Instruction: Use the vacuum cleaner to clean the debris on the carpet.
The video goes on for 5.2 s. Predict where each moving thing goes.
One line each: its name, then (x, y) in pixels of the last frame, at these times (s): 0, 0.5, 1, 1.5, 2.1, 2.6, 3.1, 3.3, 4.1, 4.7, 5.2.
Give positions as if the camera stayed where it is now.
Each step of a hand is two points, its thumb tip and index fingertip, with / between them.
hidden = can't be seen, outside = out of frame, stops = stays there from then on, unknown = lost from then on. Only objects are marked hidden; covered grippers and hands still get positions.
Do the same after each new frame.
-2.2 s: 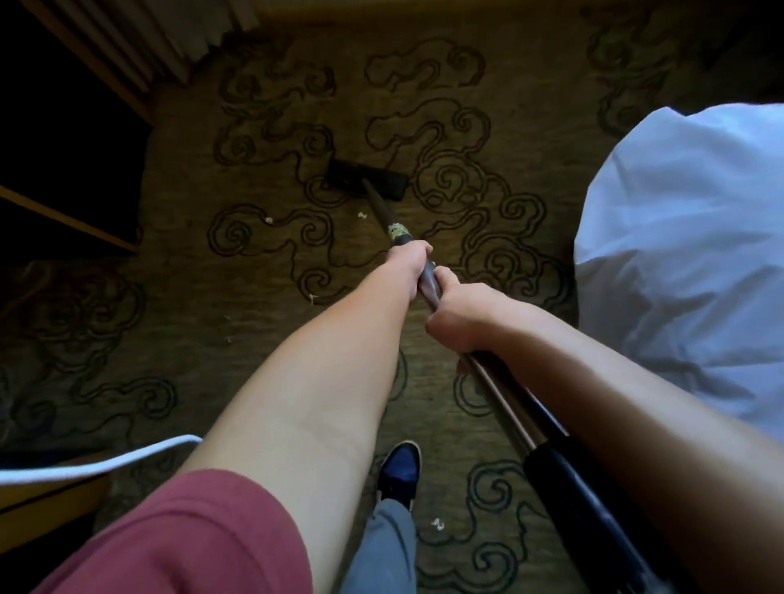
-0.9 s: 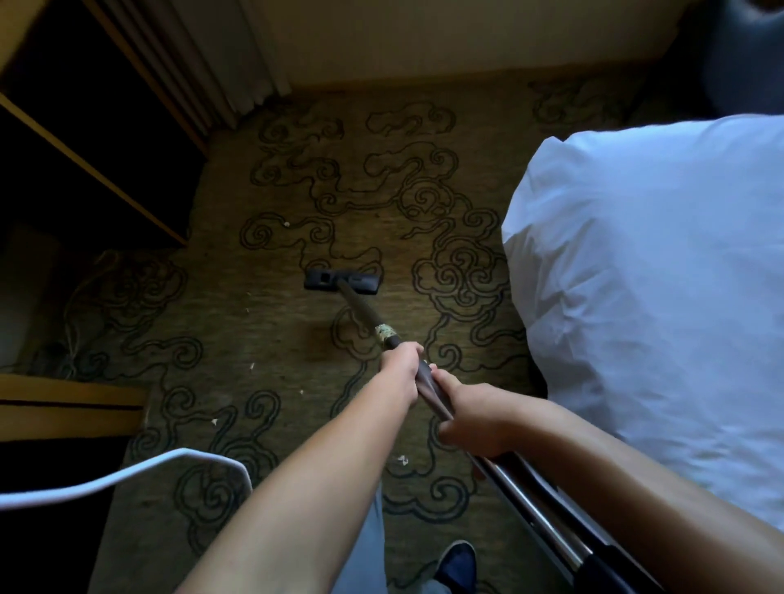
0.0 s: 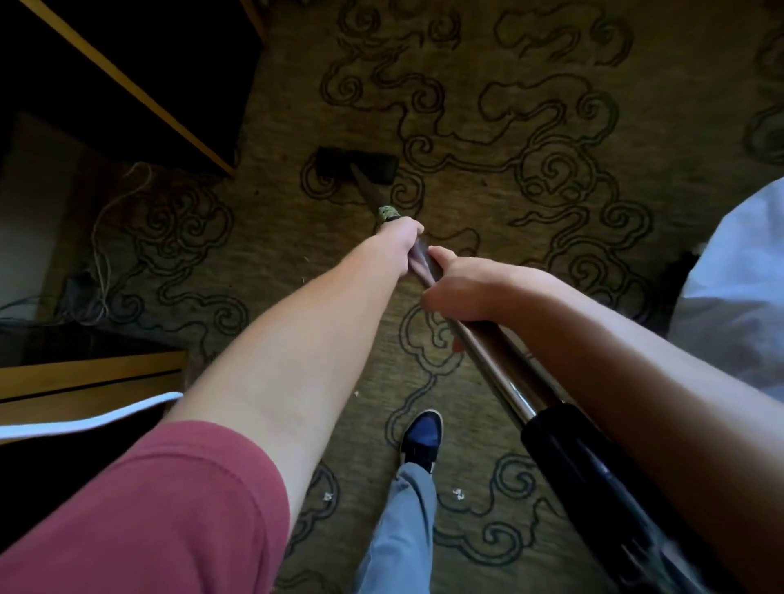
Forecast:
metal vacuum wand with black floor nozzle and hose: (390, 216) (424, 316) (495, 542) outside (280, 353) (308, 413) outside outside outside outside outside
left hand: (424, 232)/(420, 240) (462, 332)/(458, 340) (529, 530)/(527, 533) (519, 577)/(518, 579) (326, 342)/(331, 350) (357, 401)/(359, 413) (447, 593)/outside outside outside outside outside
right hand: (434, 294)/(433, 239) (483, 445)/(476, 354) outside outside (325, 459)/(322, 381) (370, 542)/(355, 444) outside outside outside outside outside

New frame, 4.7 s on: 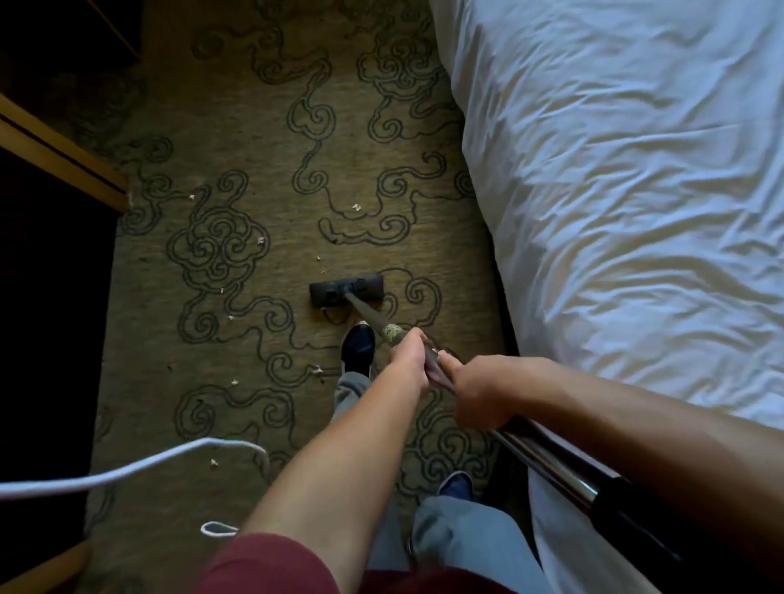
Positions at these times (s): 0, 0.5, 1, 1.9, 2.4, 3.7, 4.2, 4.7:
metal vacuum wand with black floor nozzle and hose: (394, 334) (386, 247) (347, 115) (377, 249) (369, 340) (285, 307) (200, 208) (202, 225)
left hand: (430, 340)/(431, 346) (427, 260)/(423, 266) (379, 140)/(380, 153) (407, 264)/(408, 270) (401, 343)/(401, 347) (317, 307)/(318, 314) (240, 219)/(240, 226) (247, 234)/(245, 241)
right hand: (462, 405)/(441, 339) (449, 328)/(431, 258) (376, 155)/(378, 117) (417, 305)/(413, 260) (423, 415)/(411, 358) (332, 355)/(313, 311) (236, 238)/(223, 204) (230, 250)/(216, 220)

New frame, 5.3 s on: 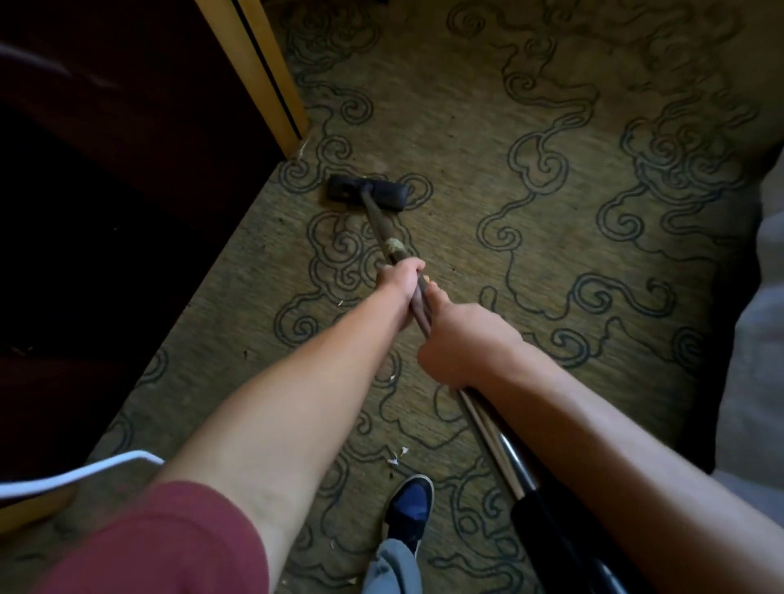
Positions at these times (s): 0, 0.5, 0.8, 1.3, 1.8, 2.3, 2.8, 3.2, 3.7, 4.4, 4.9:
metal vacuum wand with black floor nozzle and hose: (394, 249) (393, 225) (407, 303) (426, 583) outside outside (373, 436) (389, 534) outside outside outside
left hand: (425, 270)/(420, 276) (417, 245)/(413, 247) (435, 322)/(435, 331) (464, 553)/(457, 543) outside outside (410, 424)/(405, 430) (427, 513)/(427, 523) outside outside outside
right hand: (433, 343)/(429, 276) (428, 310)/(428, 251) (463, 437)/(448, 344) outside outside outside outside/(415, 536) outside outside outside outside

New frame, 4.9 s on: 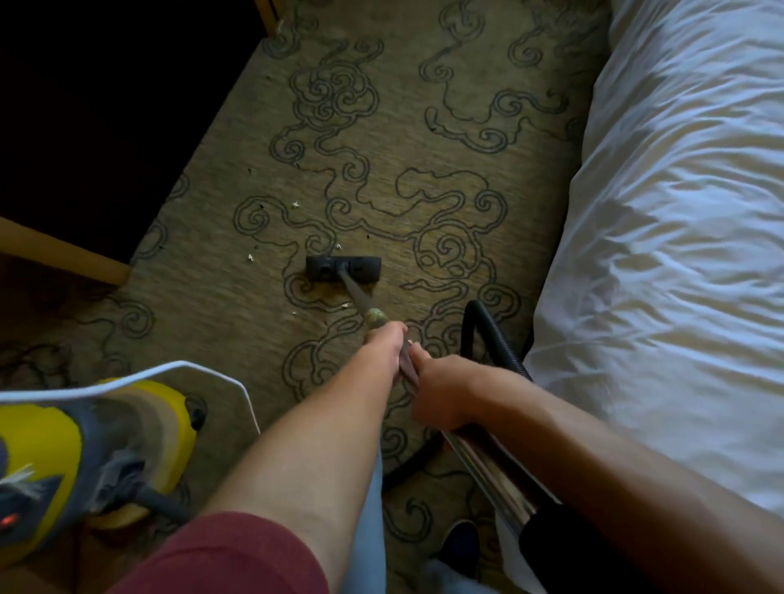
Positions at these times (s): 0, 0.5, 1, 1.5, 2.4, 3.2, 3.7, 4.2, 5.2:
metal vacuum wand with black floor nozzle and hose: (376, 318) (421, 448) (365, 336) (289, 187) (297, 174) (380, 365) (356, 327) (285, 181) (321, 229)
left hand: (410, 327)/(414, 336) (454, 445)/(449, 449) (396, 343)/(390, 347) (321, 207)/(324, 211) (334, 201)/(330, 206) (416, 375)/(417, 382) (389, 340)/(390, 343) (316, 208)/(316, 214) (354, 249)/(352, 262)
right hand: (422, 405)/(413, 340) (499, 591)/(472, 484) (405, 417)/(398, 356) (304, 223)/(307, 209) (320, 218)/(318, 176) (437, 475)/(421, 391) (392, 415)/(388, 348) (296, 219)/(305, 192) (350, 280)/(346, 233)

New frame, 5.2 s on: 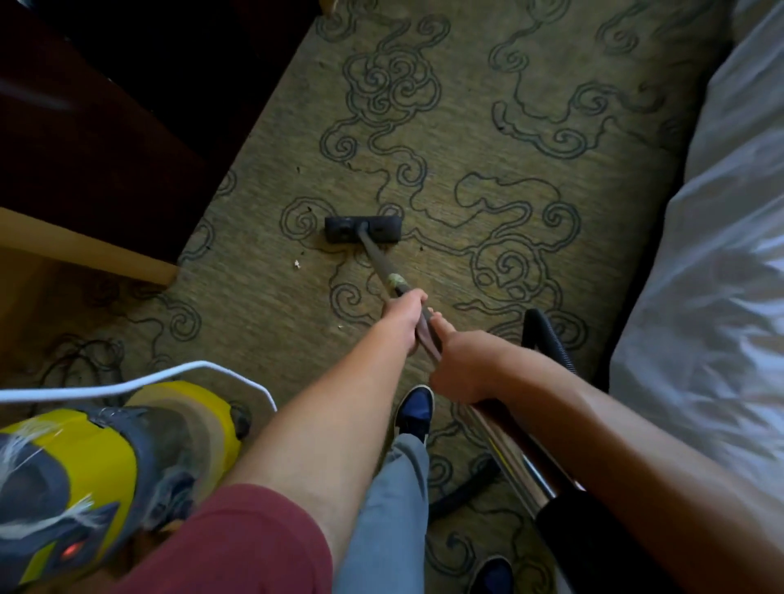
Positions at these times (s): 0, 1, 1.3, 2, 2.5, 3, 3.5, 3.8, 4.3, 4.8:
metal vacuum wand with black floor nozzle and hose: (398, 284) outside (436, 555) (312, 320) (246, 240) (270, 295) (278, 424) (301, 461) (282, 439) (233, 448)
left hand: (428, 300)/(421, 308) (508, 577)/(499, 577) (473, 527)/(471, 529) (352, 323)/(350, 327) (287, 247)/(286, 261) (312, 293)/(319, 302) (324, 398)/(331, 413) (344, 428)/(354, 436) (198, 503)/(210, 524) (263, 454)/(288, 471)
right hand: (443, 372)/(435, 303) outside outside (342, 403)/(337, 347) (270, 295)/(270, 268) (306, 363)/(301, 324) (350, 510)/(340, 472) (389, 556)/(349, 488) (315, 480)/(332, 443) (260, 492)/(261, 482)

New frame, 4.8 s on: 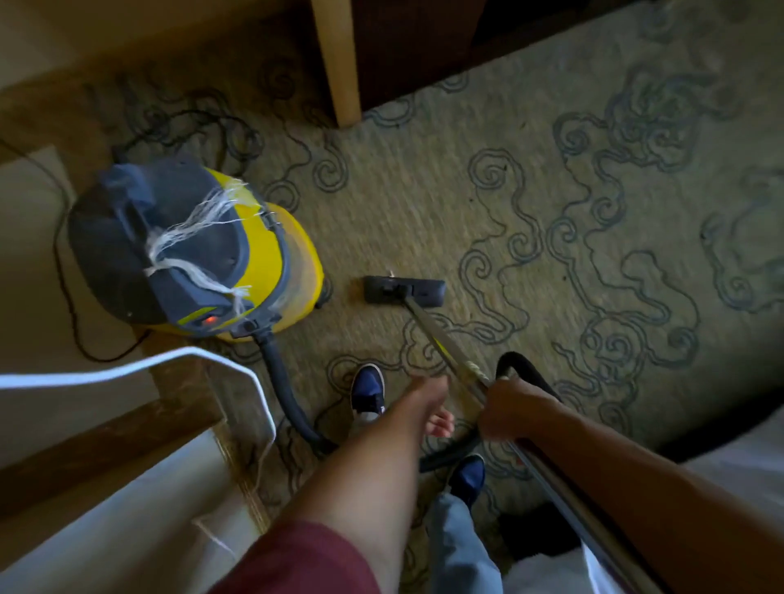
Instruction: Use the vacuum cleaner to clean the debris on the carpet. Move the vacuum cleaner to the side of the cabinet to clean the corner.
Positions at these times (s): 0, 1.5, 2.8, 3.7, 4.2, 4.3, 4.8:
metal vacuum wand with black floor nozzle and hose: (472, 374) (467, 319) (508, 533) (492, 361) (380, 278) (373, 273) (378, 262)
left hand: (444, 379)/(447, 403) (465, 291)/(460, 312) (497, 481)/(501, 511) (416, 343)/(423, 357) (177, 308)/(224, 311) (170, 302)/(223, 308) (179, 292)/(209, 312)
right hand: (484, 426)/(494, 421) (471, 354)/(477, 323) outside/(527, 549) (502, 438)/(513, 427) (402, 341)/(417, 335) (396, 336)/(411, 331) (406, 320)/(419, 317)

